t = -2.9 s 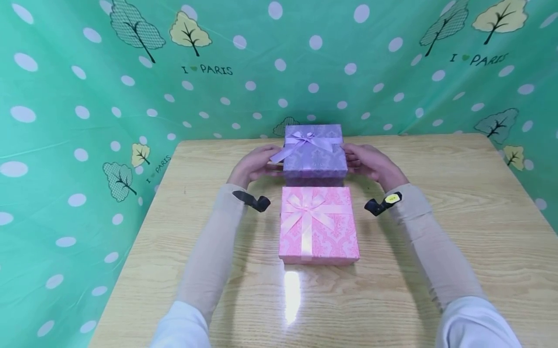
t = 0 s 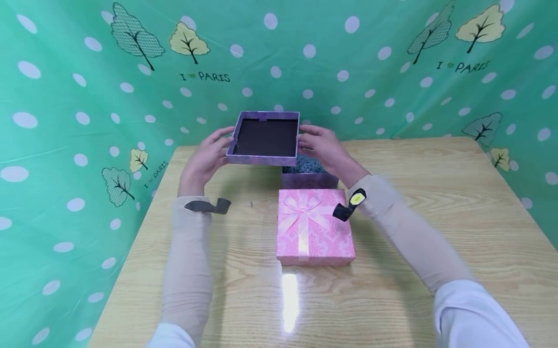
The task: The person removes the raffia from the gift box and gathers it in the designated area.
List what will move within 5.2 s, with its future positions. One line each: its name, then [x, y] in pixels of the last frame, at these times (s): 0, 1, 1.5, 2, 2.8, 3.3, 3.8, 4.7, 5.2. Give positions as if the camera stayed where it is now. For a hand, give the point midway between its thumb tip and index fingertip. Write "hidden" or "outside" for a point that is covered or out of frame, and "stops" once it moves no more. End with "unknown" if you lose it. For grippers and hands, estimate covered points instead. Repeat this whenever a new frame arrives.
purple gift box lid with ribbon bow: [265, 138] [242, 154] [235, 160] [237, 165] stops
left hand: [229, 132] [204, 150] [198, 158] [200, 164] [200, 170] [200, 169] [194, 154] [239, 138] [264, 142]
right hand: [297, 129] [262, 146] [251, 160] [252, 167] [253, 168] [247, 167] [241, 141] [273, 126] [290, 131]

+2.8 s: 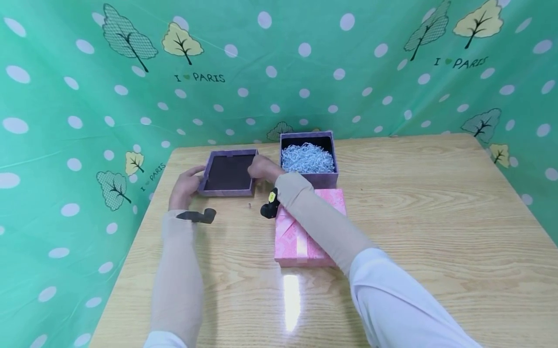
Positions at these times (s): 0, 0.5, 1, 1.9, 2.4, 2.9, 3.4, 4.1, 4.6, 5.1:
clump of light blue raffia: [308, 159] [308, 159] [308, 159] [308, 159] [308, 159] [308, 159] [308, 159] [292, 156] stops
left hand: [197, 172] [197, 171] [191, 155] [236, 138] [260, 142] [276, 150] stops
right hand: [250, 169] [245, 168] [237, 142] [269, 126] [287, 131] [294, 138] [293, 150] [292, 158] [293, 160] [294, 153]

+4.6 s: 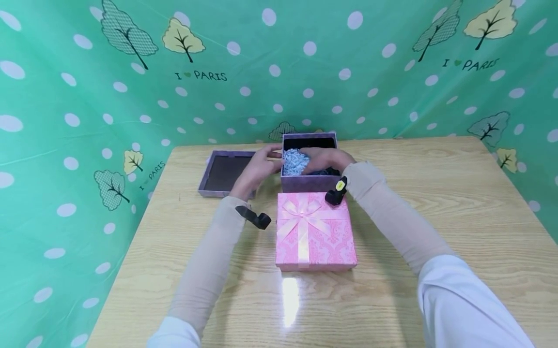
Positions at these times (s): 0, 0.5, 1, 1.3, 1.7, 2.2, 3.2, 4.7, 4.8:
clump of light blue raffia: [296, 161] [298, 158] [301, 154] [304, 149] [305, 143] [311, 134] [355, 127] [390, 165] [390, 165]
right hand: [296, 161] [297, 155] [301, 146] [303, 139] [306, 129] [312, 119] [357, 111] [392, 151] [391, 152]

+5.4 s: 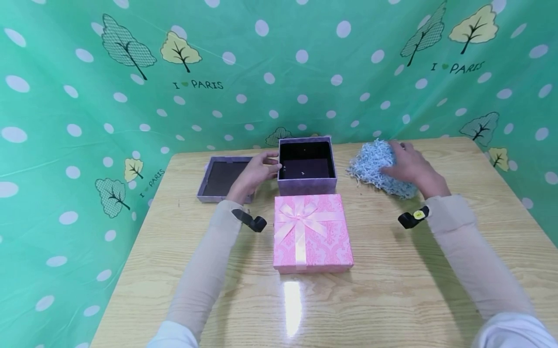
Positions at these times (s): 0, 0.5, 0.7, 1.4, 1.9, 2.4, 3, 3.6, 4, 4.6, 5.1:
clump of light blue raffia: [378, 166] [394, 169] stops
left hand: [276, 159] [274, 158] [271, 160] [268, 181] [271, 198] [273, 206] [274, 214] [275, 213] [276, 213] [274, 211] [274, 208]
right hand: [383, 153] [382, 143] [374, 144] [354, 171] [342, 198] [340, 207] stops

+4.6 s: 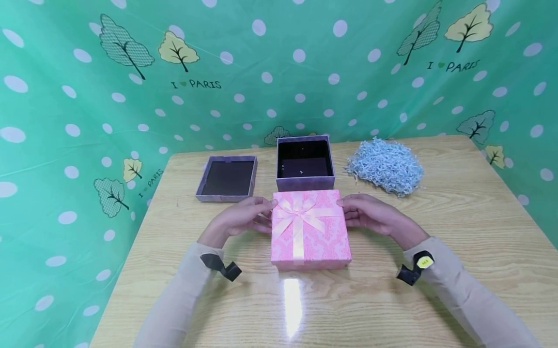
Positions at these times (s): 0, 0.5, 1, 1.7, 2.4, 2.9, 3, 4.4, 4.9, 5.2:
pink gift box lid with ribbon bow: [310, 226] [312, 224] [313, 222] [314, 219] [312, 209] [309, 197] [309, 194] [295, 154] [281, 154] [269, 158]
left hand: [273, 209] [273, 206] [273, 205] [273, 203] [270, 192] [268, 180] [268, 176] [248, 149] [236, 157] [224, 162]
right hand: [335, 207] [337, 205] [336, 203] [338, 199] [342, 187] [341, 172] [342, 169] [336, 149] [318, 158] [304, 164]

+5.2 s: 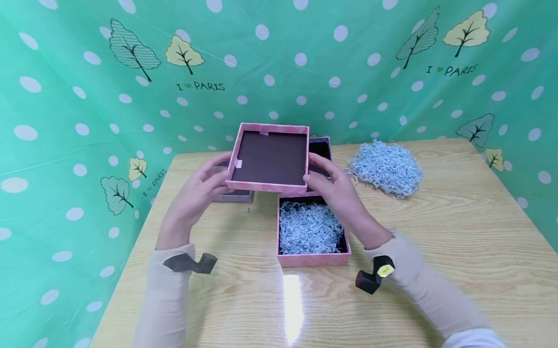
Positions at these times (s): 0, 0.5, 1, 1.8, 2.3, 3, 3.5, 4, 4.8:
pink gift box lid with ribbon bow: [270, 158] [249, 173] [235, 189] [213, 212] [213, 224] [213, 232] stops
left hand: [226, 162] [202, 178] [185, 195] [166, 219] [168, 232] [173, 242] [175, 243] [173, 218] [250, 194]
right hand: [304, 164] [277, 182] [256, 199] [230, 223] [228, 237] [229, 245] [228, 242] [216, 241] [271, 200]

